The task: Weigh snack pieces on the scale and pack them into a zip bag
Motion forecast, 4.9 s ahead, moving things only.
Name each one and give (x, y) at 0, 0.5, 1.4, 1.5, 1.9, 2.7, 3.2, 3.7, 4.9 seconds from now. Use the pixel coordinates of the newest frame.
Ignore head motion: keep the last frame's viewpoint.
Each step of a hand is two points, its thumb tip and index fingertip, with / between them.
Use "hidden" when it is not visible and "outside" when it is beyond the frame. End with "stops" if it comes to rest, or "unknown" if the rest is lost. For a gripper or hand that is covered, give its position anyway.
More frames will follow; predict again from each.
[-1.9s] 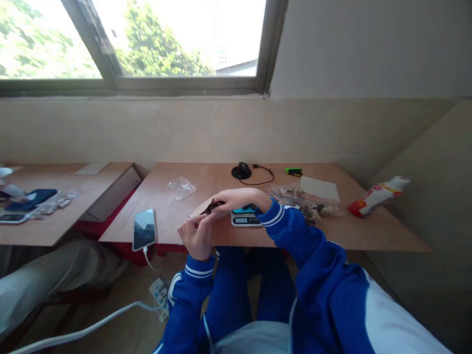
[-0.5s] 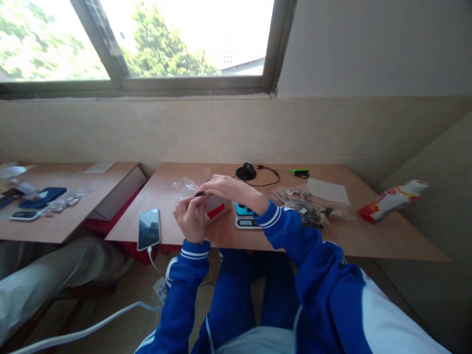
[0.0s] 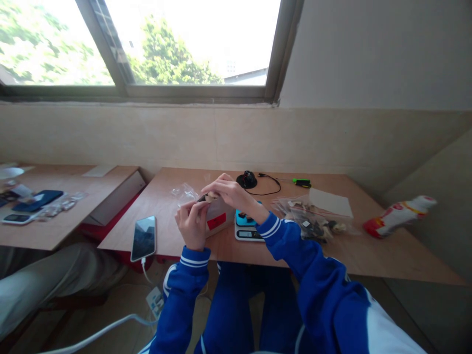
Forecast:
brown paper pouch with red label: (213, 216) (204, 211) (202, 212) (202, 213) (201, 211) (201, 192) stops
handful of dried snack slices: (212, 196) (255, 189) (254, 204) stops
dark dried snack slice: hidden hidden hidden (266, 201) (275, 223) (244, 213) (242, 213) hidden hidden
left hand: (206, 206)/(206, 203) (191, 203)/(190, 202) (189, 206)/(186, 205) (189, 206)/(186, 205) (188, 202)/(186, 199) (224, 214)/(225, 207) (242, 216)/(241, 215) (242, 217)/(239, 216) (216, 223)/(217, 225)
right hand: (213, 189)/(202, 194) (258, 181)/(259, 181) (261, 195)/(260, 194) (264, 192)/(263, 192) (272, 215)/(270, 214) (247, 209)/(244, 209) (244, 211)/(240, 209) unknown

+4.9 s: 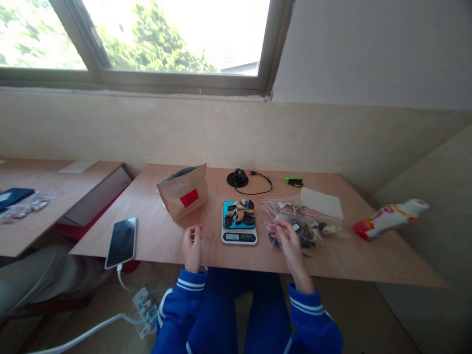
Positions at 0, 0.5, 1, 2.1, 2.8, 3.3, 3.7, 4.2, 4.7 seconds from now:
brown paper pouch with red label: (184, 193) (184, 193) hidden (198, 185) stops
clear zip bag: hidden hidden hidden (227, 236) (209, 250) (210, 252) (210, 250) (209, 248) (216, 240)
left hand: (199, 227)/(201, 228) (179, 234)/(172, 226) unknown
right hand: (276, 225)/(273, 222) (292, 260)/(286, 257) (301, 270)/(294, 267) (239, 235)/(234, 225) (228, 259)/(218, 242) (230, 263)/(219, 246) (232, 264)/(227, 249) (235, 262)/(228, 256) (236, 262)/(228, 254)

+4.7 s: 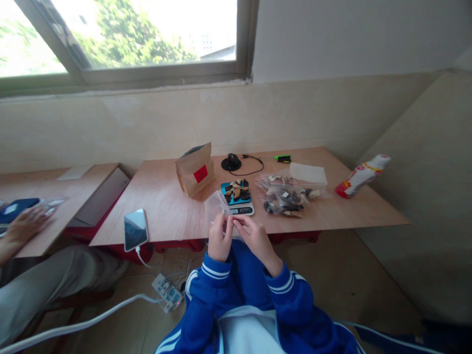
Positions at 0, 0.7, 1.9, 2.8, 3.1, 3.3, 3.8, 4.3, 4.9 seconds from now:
clear zip bag: (218, 206) (217, 209) (211, 204) (215, 196) (213, 195) (216, 194) (217, 196) (218, 196) (214, 199)
bunch of brown and black snack slices: (233, 193) (233, 193) (231, 195) (230, 188) (227, 195) (230, 197) (230, 197) (225, 188) (216, 206)
left hand: (233, 219)/(233, 227) (233, 219)/(232, 229) (205, 202)/(202, 209) (205, 191)/(206, 191) (204, 188)/(205, 189) (207, 187)/(208, 188) (208, 188)/(209, 190) (210, 191)/(211, 192) (205, 192)/(208, 194)
right hand: (236, 222)/(229, 218) (234, 221)/(232, 222) (238, 195)/(241, 189) (236, 190)/(232, 188) (225, 200)/(224, 192) (226, 200)/(225, 195) (227, 198)/(226, 198) (222, 182)/(224, 182) (236, 188)/(232, 186)

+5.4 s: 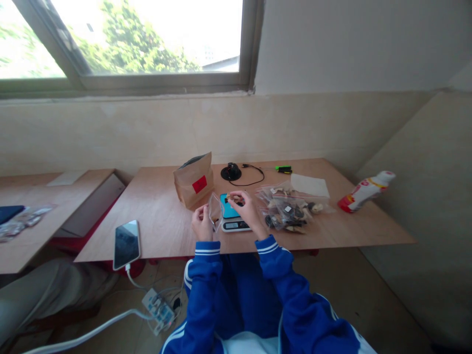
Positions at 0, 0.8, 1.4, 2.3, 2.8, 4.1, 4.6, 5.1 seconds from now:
handful of dried snack slices: hidden hidden (237, 191) (216, 203) hidden hidden hidden hidden
dark dried snack slices: hidden hidden (246, 208) (246, 208) (241, 205) (248, 207) (243, 205) (236, 201)

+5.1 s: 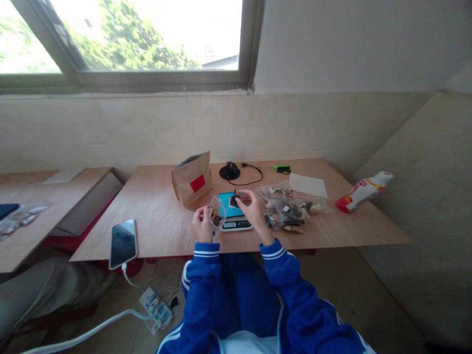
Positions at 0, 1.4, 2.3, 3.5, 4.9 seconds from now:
clear zip bag: (217, 214) (213, 214) (235, 218) (249, 231) (243, 231)
dark dried snack slices: (235, 201) (213, 221) hidden hidden hidden
left hand: (207, 207)/(210, 207) (201, 210)/(204, 209) (222, 215)/(221, 208) (222, 222)/(226, 222) (235, 221)/(234, 219)
right hand: (237, 200)/(238, 194) (253, 195)/(248, 194) (250, 216)/(244, 212) (280, 218)/(266, 216) (243, 221)/(238, 216)

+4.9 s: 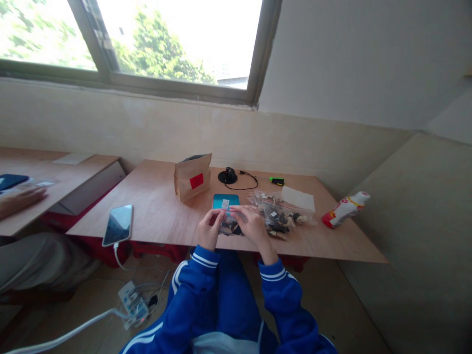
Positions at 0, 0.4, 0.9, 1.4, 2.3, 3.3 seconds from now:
left hand: (224, 213)/(224, 212) (227, 215)/(225, 215) (222, 213)/(220, 214) (215, 212)/(213, 213) (220, 215)/(221, 217) (208, 210)/(211, 211)
right hand: (232, 214)/(228, 210) (233, 212)/(230, 216) (228, 215)/(225, 215) (232, 216)/(229, 215) (230, 215)/(228, 221) (245, 222)/(240, 220)

